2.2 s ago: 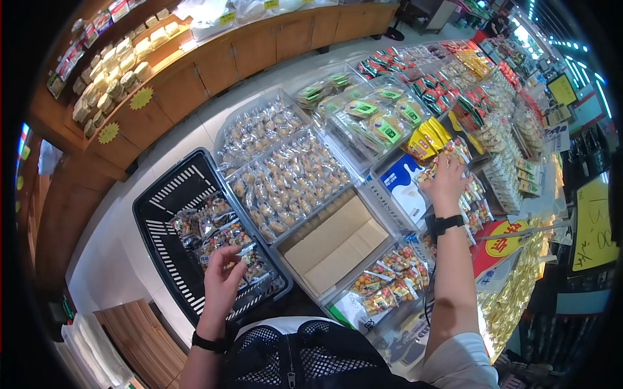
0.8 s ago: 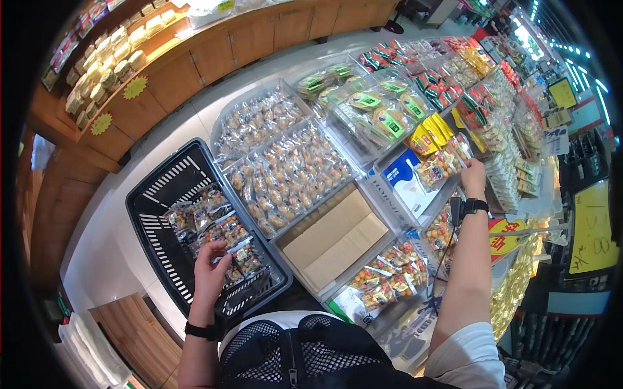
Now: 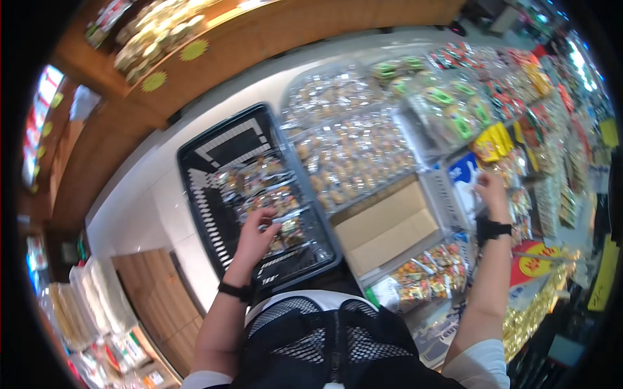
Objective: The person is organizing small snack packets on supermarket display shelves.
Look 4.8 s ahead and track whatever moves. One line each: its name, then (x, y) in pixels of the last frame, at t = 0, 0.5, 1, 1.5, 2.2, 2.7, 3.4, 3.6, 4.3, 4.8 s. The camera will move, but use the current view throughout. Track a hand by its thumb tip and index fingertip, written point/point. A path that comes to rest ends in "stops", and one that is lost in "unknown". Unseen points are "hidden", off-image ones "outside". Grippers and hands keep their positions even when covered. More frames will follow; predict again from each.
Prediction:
clear packet of colorful snacks: (289, 233) (289, 233) (272, 235) (311, 234) (320, 245) (323, 242) (321, 244) (315, 250) (300, 256) (377, 245)
clear packet of colorful snacks: hidden hidden hidden hidden (291, 230) (291, 232) (292, 230) (278, 242) (288, 271) (371, 258)
left hand: (279, 226)/(275, 214) (265, 242)/(260, 229) (253, 241)/(251, 232) (270, 247)/(269, 244) (279, 230)/(278, 233) (278, 219)/(276, 226) (290, 239)/(281, 230) (279, 244)/(269, 223) (303, 283)/(292, 235) (364, 294)/(343, 216)
right hand: (475, 188)/(480, 179) (482, 193)/(486, 183) (343, 232)/(344, 221) (302, 235)/(302, 222) (316, 250)/(322, 229) (319, 241)/(323, 227) (319, 244)/(323, 230) (314, 246)/(316, 233) (300, 270)/(308, 223) (391, 268)/(398, 219)

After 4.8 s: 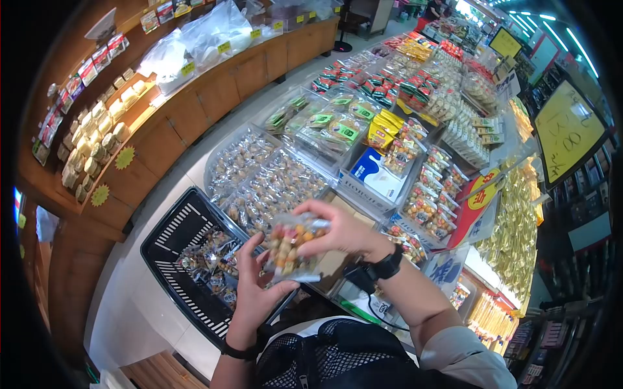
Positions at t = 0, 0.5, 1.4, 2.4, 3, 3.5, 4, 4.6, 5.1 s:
clear packet of colorful snacks: (295, 248) (380, 145) (374, 141) (360, 145) (360, 145) (360, 145) (360, 145) (360, 145) hidden
clear packet of colorful snacks: (286, 255) (374, 151) (369, 149) hidden hidden hidden hidden hidden hidden
clear packet of colorful snacks: hidden hidden (223, 283) (226, 269) (264, 286) (267, 287) (268, 281) (269, 281) (374, 159)
clear snack packet with white label: hidden hidden hidden hidden hidden (251, 298) (224, 270) (217, 292) (227, 280)
left hand: (299, 285)/(260, 237) (261, 274)/(246, 256) (220, 275)/(214, 272) (223, 281)/(222, 273) (217, 282)/(215, 280) (240, 300)/(236, 297) (214, 282)/(210, 281) (195, 284)/(203, 279) (208, 271)/(219, 267)
right hand: (303, 254)/(295, 220) (373, 145)/(386, 132) (372, 141)/(387, 120) (258, 264)/(258, 254) (261, 283)/(263, 276) (266, 285)/(267, 274) (268, 278)/(268, 268) (269, 278)/(270, 268) (374, 163)/(381, 152)

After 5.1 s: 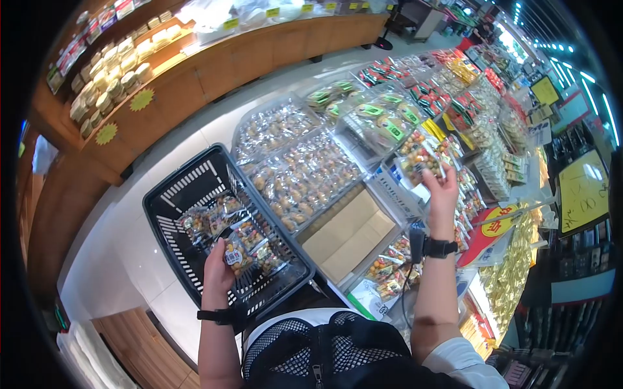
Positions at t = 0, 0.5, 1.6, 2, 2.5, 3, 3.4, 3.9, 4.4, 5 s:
clear packet of colorful snacks: (422, 165) (415, 153) stops
clear snack packet with white label: (237, 253) (292, 230) (406, 164) stops
clear packet of colorful snacks: (249, 234) (249, 234) (249, 234) (249, 234) (233, 233) (263, 249) (238, 243) (314, 244) (443, 176) (436, 181)
clear packet of colorful snacks: (270, 258) (270, 258) (270, 258) (270, 258) (270, 258) (273, 257) (247, 249) (317, 253) (439, 180) (435, 184)
left hand: (220, 240)/(233, 238) (298, 235)/(290, 211) (234, 238)/(227, 236) (248, 243)/(237, 244) (234, 234)/(233, 239) (272, 253)/(264, 249) (249, 262)/(245, 246) (297, 277)/(277, 246) (311, 263)/(307, 246) (410, 203)/(413, 172)
right hand: (426, 171)/(434, 161) (413, 153)/(422, 150) (410, 162)/(417, 158) (407, 160)/(413, 157) (402, 178)/(407, 168) (331, 225)/(331, 219) (281, 259)/(282, 226) (314, 234)/(324, 204) (436, 171)/(450, 169) (430, 186)/(448, 170)

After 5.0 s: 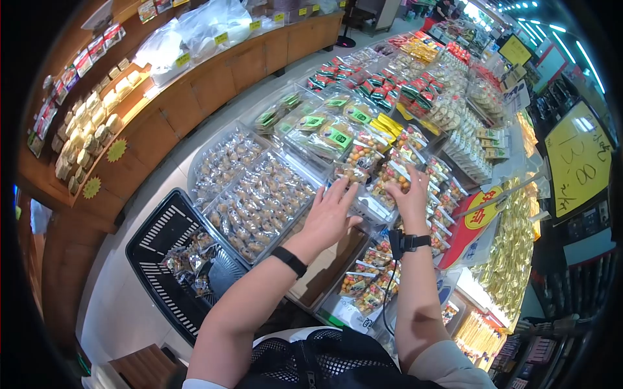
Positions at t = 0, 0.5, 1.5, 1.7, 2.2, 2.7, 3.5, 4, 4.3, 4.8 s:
clear packet of colorful snacks: (393, 183) (387, 190) stops
clear packet of colorful snacks: (388, 189) (382, 195) (375, 199) hidden hidden hidden hidden hidden hidden hidden
clear packet of colorful snacks: (178, 261) (178, 261) (178, 261) (178, 261) (176, 263) (225, 282) (262, 283) (231, 287) (267, 274) (312, 240)
left hand: (360, 217)/(356, 183) (360, 204)/(361, 177) (347, 212)/(350, 193) (267, 246)/(263, 235) (186, 263)/(173, 264) (217, 294)/(219, 276) (190, 260)/(192, 261) (212, 295)/(208, 293) (245, 280)/(251, 261) (304, 252)/(295, 234)
right hand: (386, 190)/(405, 167) (384, 193)/(397, 168) (396, 186)/(405, 165) (375, 185)/(377, 187) (243, 297)/(246, 290) (221, 280)/(220, 261) (265, 277)/(263, 270) (233, 275)/(225, 272) (275, 256)/(269, 254) (320, 242)/(323, 231)

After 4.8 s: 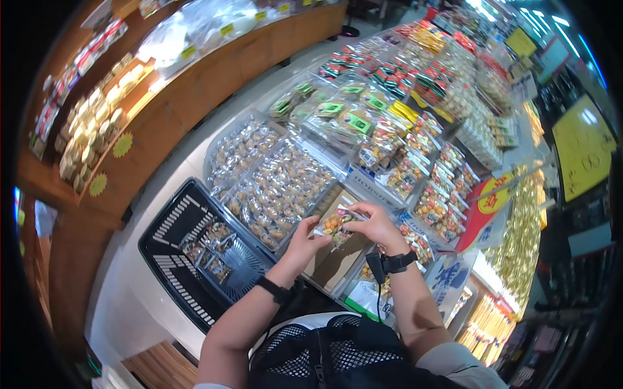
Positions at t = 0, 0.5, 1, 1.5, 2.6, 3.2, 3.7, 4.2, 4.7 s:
clear packet of colorful snacks: (337, 224) (339, 198) (339, 200) (344, 199) (344, 198) (346, 195) (345, 199) stops
left hand: (330, 236)/(319, 218) (346, 225)/(329, 207) (350, 226)/(334, 211) (345, 219)/(329, 208) (342, 218)/(332, 206) (338, 215)/(329, 206) (320, 228)/(321, 213) (170, 388)/(185, 338) outside/(203, 332)
right hand: (346, 225)/(349, 214) (352, 195)/(353, 190) (349, 196)/(350, 190) (362, 213)/(364, 210) (348, 201)/(353, 202) (344, 205)/(352, 204) (347, 202)/(352, 196) (347, 200)/(347, 203) (357, 190)/(356, 193)

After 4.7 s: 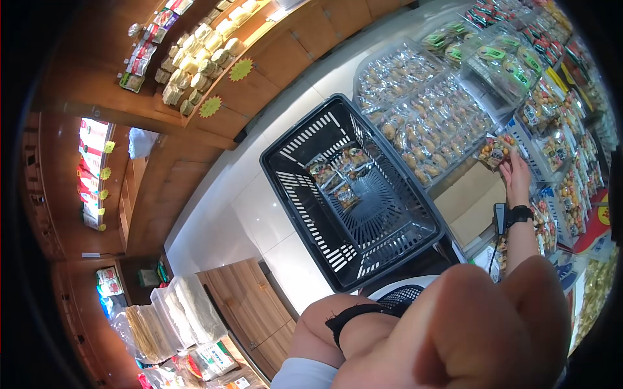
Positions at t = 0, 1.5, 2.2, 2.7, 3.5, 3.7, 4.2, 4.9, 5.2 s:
clear packet of colorful snacks: (351, 159) (351, 159) (351, 159) (347, 154) (436, 218) (515, 182) (524, 175) (561, 178) (561, 178)
clear snack packet with white label: hidden hidden hidden (336, 162) (388, 202) (392, 203) (471, 203) (511, 192) (560, 162)
left hand: (485, 384)/(514, 276) (373, 216)/(374, 209) (357, 160)/(349, 167) (351, 154)/(352, 158) (388, 224)/(386, 214) (392, 221)/(385, 215) (465, 221)/(454, 203) (500, 211)/(492, 184) (512, 201)/(507, 168)
right hand: (514, 148)/(510, 150) (500, 154)/(504, 160) (493, 188)/(499, 184) (472, 218)/(475, 213) (451, 196)/(447, 190) (522, 179)/(524, 180) (532, 178)/(537, 177) (523, 190)/(517, 178) (567, 164)/(567, 155)

